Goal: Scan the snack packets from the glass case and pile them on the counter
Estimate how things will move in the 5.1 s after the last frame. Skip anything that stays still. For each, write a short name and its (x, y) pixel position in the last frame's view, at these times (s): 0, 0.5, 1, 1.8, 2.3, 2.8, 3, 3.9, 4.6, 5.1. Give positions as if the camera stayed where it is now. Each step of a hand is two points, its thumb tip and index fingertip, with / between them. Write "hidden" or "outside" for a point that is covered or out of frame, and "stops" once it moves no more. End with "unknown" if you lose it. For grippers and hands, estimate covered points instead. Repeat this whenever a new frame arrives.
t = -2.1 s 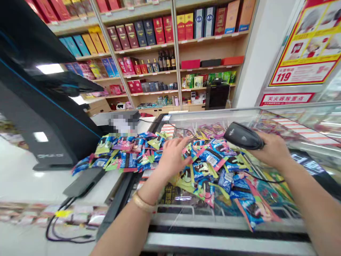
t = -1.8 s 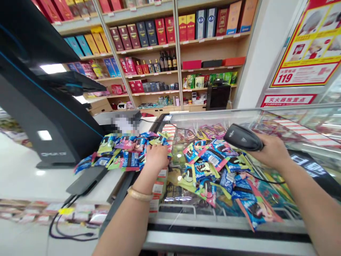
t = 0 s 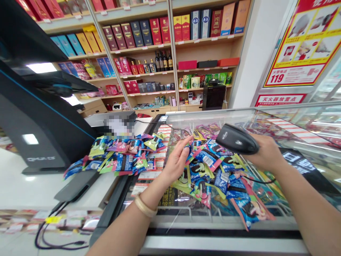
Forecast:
black handheld barcode scanner: (237, 140) (239, 138) (235, 140) (232, 146) (225, 155) (226, 155) (232, 148) (238, 138) (237, 138) (239, 148)
blue and green snack packet: (155, 143) (155, 143) (156, 141) (175, 135) (183, 139) (183, 138) (186, 139) (196, 150) stops
blue and pink snack packet: hidden hidden hidden hidden hidden hidden hidden hidden (146, 140) (161, 141)
left hand: (191, 147)/(194, 140) (189, 148)/(194, 139) (157, 148)/(156, 140) (174, 139)/(175, 132) (185, 147)/(181, 130) (184, 148)/(182, 131) (186, 149)/(184, 132) (154, 150)/(151, 141) (146, 137)/(149, 136) (164, 137)/(166, 130)
right hand: (235, 148)/(237, 145) (238, 146)/(238, 141) (237, 148)/(234, 142) (233, 153)/(231, 148) (229, 159)/(223, 154) (229, 162)/(219, 152) (233, 155)/(229, 148) (238, 145)/(239, 142) (237, 147)/(236, 141) (233, 156)/(233, 154)

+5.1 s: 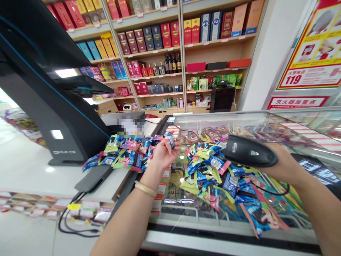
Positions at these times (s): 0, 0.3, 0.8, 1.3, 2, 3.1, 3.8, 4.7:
black handheld barcode scanner: (249, 151) (243, 159) (242, 160) (255, 139) (251, 141) (244, 145) (238, 150) (249, 138)
blue and pink snack packet: (169, 141) (179, 147) (182, 148) (205, 161) (203, 173) stops
blue and pink snack packet: hidden hidden hidden (167, 144) hidden (182, 140) (196, 141) (212, 156)
left hand: (173, 137)/(175, 131) (184, 142)/(185, 134) (187, 140)/(188, 136) (212, 163)/(215, 154) (183, 145)/(183, 134) (184, 145)/(185, 138) (199, 155)/(201, 142) (179, 140)/(176, 128)
right hand: (243, 159)/(243, 157) (238, 167)/(238, 167) (238, 169)/(240, 169) (247, 150)/(249, 145) (246, 151)/(249, 146) (241, 155)/(245, 155) (237, 159)/(234, 154) (244, 148)/(247, 144)

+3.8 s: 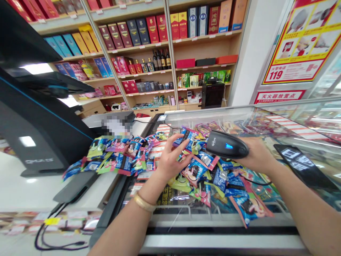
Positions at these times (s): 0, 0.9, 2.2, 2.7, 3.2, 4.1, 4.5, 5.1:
black handheld barcode scanner: (227, 145) (237, 133) (233, 139) (226, 152) (225, 152) (239, 131) (235, 133) (235, 133)
blue and pink snack packet: (186, 139) (203, 153) (203, 153) hidden hidden hidden hidden hidden
blue and green snack packet: (163, 135) hidden (169, 137) (173, 138) (177, 139) (191, 149) stops
left hand: (189, 153)/(191, 140) (170, 139)/(166, 127) (166, 138)/(165, 131) unknown
right hand: (226, 154)/(223, 150) (233, 143)/(235, 138) (233, 148)/(233, 146) (229, 160)/(221, 153) (226, 158)/(220, 153) (236, 140)/(238, 134) (235, 142)/(240, 141) (234, 142)/(238, 140)

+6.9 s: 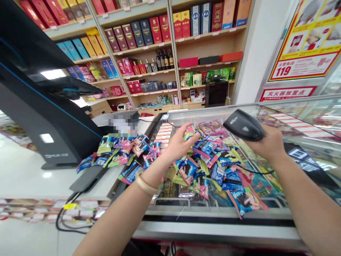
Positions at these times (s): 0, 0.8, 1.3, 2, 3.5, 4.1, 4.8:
black handheld barcode scanner: (244, 126) (238, 127) (234, 131) (235, 132) (238, 127) (235, 131) (235, 133)
blue and pink snack packet: hidden hidden (152, 176) (162, 152) (200, 141) (203, 146) hidden
blue and pink snack packet: (131, 172) (131, 172) (131, 172) (131, 172) (131, 172) (134, 176) (170, 127)
left hand: (199, 134)/(196, 126) (174, 147)/(172, 133) (149, 184)/(154, 171) (164, 156)/(160, 142) (205, 140)/(203, 131) (137, 178)/(135, 164) (177, 136)/(172, 121)
right hand: (239, 136)/(245, 134) (236, 137)/(240, 133) (234, 140)/(239, 138) (232, 142)/(237, 141) (236, 138)/(237, 129) (234, 140)/(237, 137) (233, 142)/(236, 140)

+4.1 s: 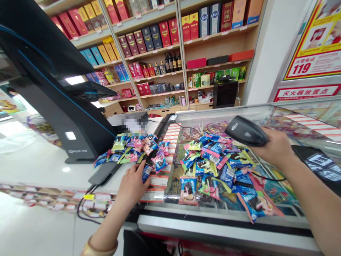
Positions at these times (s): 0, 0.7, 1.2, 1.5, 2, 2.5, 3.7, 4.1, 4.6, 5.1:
black handheld barcode scanner: (246, 132) (246, 133) (233, 145) (230, 147) (240, 138) (241, 136) (245, 119) (240, 124) (220, 144) (218, 144)
blue and pink snack packet: (145, 172) (181, 126) (189, 135) (189, 136) (193, 141) (193, 142) hidden hidden hidden hidden
blue and pink snack packet: (159, 162) (159, 162) (159, 162) (159, 162) (159, 162) (159, 162) (166, 137) (179, 135) (180, 135) (182, 135)
left hand: (146, 175)/(145, 161) (185, 136)/(180, 121) (194, 146)/(189, 129) (195, 147)/(190, 131) (195, 147)/(196, 137) (195, 147)/(196, 136) (168, 141)/(171, 134) (175, 133)/(176, 131) (183, 136)/(180, 135) (183, 137)/(182, 134)
right hand: (244, 141)/(248, 138) (243, 142)/(247, 141) (234, 153)/(230, 148) (234, 154)/(227, 148) (238, 146)/(237, 141) (241, 144)/(244, 143) (242, 129)/(246, 122) (238, 134)/(241, 128) (218, 150)/(217, 147) (218, 151)/(214, 146)

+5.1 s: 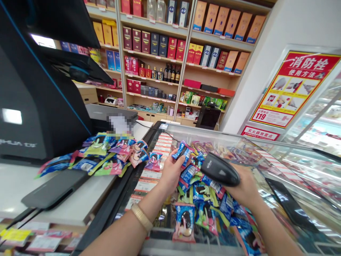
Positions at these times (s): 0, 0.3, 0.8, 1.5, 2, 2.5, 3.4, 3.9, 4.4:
black handheld barcode scanner: (220, 169) (220, 169) (236, 159) (234, 159) (233, 162) (221, 174) (226, 164) (228, 161) (230, 160)
blue and pink snack packet: (181, 151) (181, 152) (198, 166) (191, 170) (191, 170) hidden hidden hidden hidden
blue and pink snack packet: (154, 161) (154, 161) (154, 161) (153, 158) (173, 154) (176, 155) (180, 157) (176, 162) (176, 162)
blue and pink snack packet: (139, 153) (139, 153) (139, 153) (139, 153) (139, 153) (139, 153) (139, 153) (143, 155) (172, 151)
left hand: (187, 155)/(183, 150) (187, 155)/(184, 149) (203, 184)/(207, 162) (162, 163)/(161, 159) (170, 148)/(174, 148) unknown
right hand: (219, 176)/(215, 170) (219, 176)/(217, 171) (232, 167)/(233, 162) (229, 167)/(231, 160) (228, 170)/(229, 165) (221, 180)/(219, 176) (223, 173)/(226, 172) (226, 170)/(229, 168) (227, 169)/(232, 169)

